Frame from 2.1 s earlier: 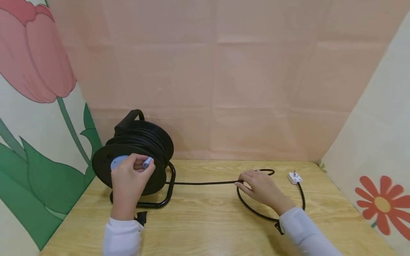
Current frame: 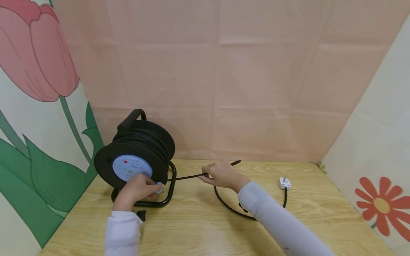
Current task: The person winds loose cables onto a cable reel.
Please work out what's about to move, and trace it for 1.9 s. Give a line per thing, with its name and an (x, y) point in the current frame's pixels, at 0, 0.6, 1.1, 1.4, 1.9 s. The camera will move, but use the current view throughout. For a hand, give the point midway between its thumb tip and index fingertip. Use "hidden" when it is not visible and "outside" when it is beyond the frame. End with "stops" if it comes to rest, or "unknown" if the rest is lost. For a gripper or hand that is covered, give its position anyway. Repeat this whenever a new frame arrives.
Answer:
black cable with white plug: hidden (207, 188) (206, 184) (208, 180) (247, 158)

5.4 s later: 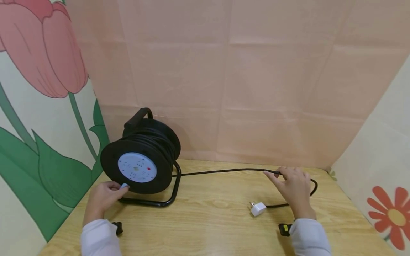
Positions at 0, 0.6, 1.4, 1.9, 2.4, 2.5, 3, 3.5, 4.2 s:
black cable with white plug: hidden (259, 170) (252, 172) (250, 172) (247, 173) (246, 174) (243, 176) (241, 174) (256, 167)

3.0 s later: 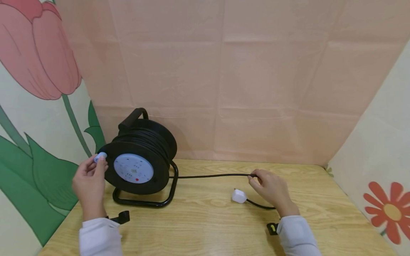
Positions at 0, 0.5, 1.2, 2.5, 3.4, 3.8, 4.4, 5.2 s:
black cable with white plug: (240, 174) (238, 173) (253, 165) (242, 173) (234, 174) (232, 177) (236, 181) (231, 180)
left hand: (112, 156) (115, 150) (113, 151) (127, 147) (143, 149) (147, 150) (158, 155) (166, 162)
right hand: (260, 178) (258, 177) (281, 171) (281, 174) (273, 177) (275, 182) (287, 183) (281, 190)

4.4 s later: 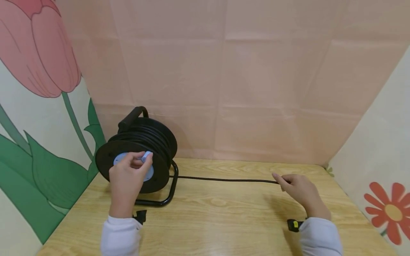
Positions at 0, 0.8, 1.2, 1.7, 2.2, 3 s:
black cable with white plug: (237, 181) (232, 180) (228, 187) (221, 192) (214, 186) (213, 187)
left hand: (158, 154) (167, 161) (170, 166) (175, 176) (173, 185) (166, 195)
right hand: (288, 183) (282, 190) (276, 190) (267, 196) (259, 192) (251, 191)

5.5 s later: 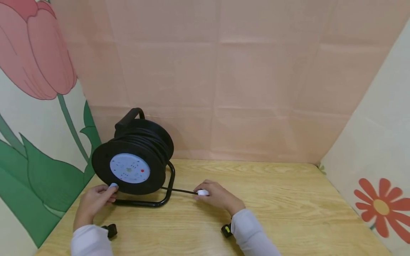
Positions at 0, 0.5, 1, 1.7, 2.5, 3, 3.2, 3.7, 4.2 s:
black cable with white plug: (186, 191) (181, 192) (176, 193) (173, 191) (170, 183) hidden hidden hidden hidden
left hand: (127, 190) (120, 183) (115, 179) (111, 171) (109, 165) (107, 161) (107, 159) (111, 153) (113, 152)
right hand: (204, 195) (197, 194) (192, 195) (187, 190) (233, 185) (256, 185) (260, 185) (265, 183) (265, 184)

